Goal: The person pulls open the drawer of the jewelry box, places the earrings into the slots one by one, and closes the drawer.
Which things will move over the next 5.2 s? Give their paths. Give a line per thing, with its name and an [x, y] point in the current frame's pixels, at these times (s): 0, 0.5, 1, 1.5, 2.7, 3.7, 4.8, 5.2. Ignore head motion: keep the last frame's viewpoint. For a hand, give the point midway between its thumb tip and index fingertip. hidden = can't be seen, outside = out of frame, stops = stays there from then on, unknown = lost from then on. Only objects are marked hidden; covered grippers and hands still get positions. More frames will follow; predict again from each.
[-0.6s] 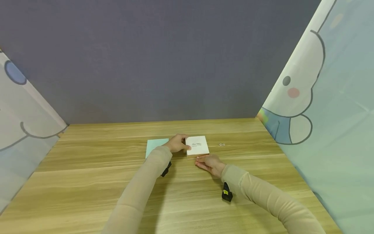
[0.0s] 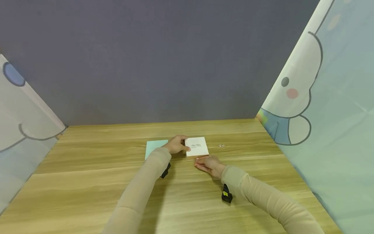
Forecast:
left hand: [189, 144] [189, 144] [190, 144] [185, 157] [145, 145] [149, 146] stops
right hand: [195, 162] [195, 162] [210, 164] [223, 167] [171, 157] [163, 164] [154, 166] [153, 168]

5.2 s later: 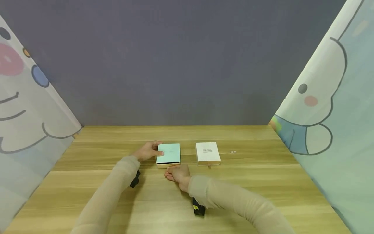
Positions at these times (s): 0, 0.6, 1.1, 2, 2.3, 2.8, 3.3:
right hand: [164, 171] [165, 175] [164, 180] [163, 183] [163, 184] [170, 183] [200, 153]

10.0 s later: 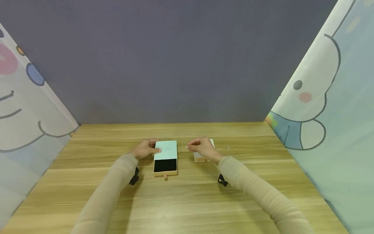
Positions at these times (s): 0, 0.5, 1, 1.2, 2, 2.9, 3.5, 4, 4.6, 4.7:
small white earring: [187, 147] [178, 151] [172, 157] [169, 159] [162, 165] stops
right hand: [186, 148] [177, 152] [169, 159] [167, 162] [160, 168] [159, 169] [160, 168] [159, 164] [169, 166] [171, 166]

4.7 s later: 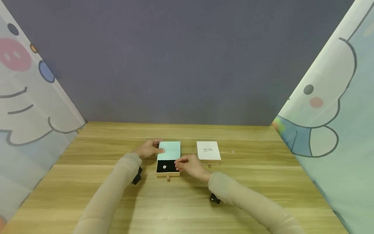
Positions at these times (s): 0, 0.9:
right hand: [173, 167] [206, 149]

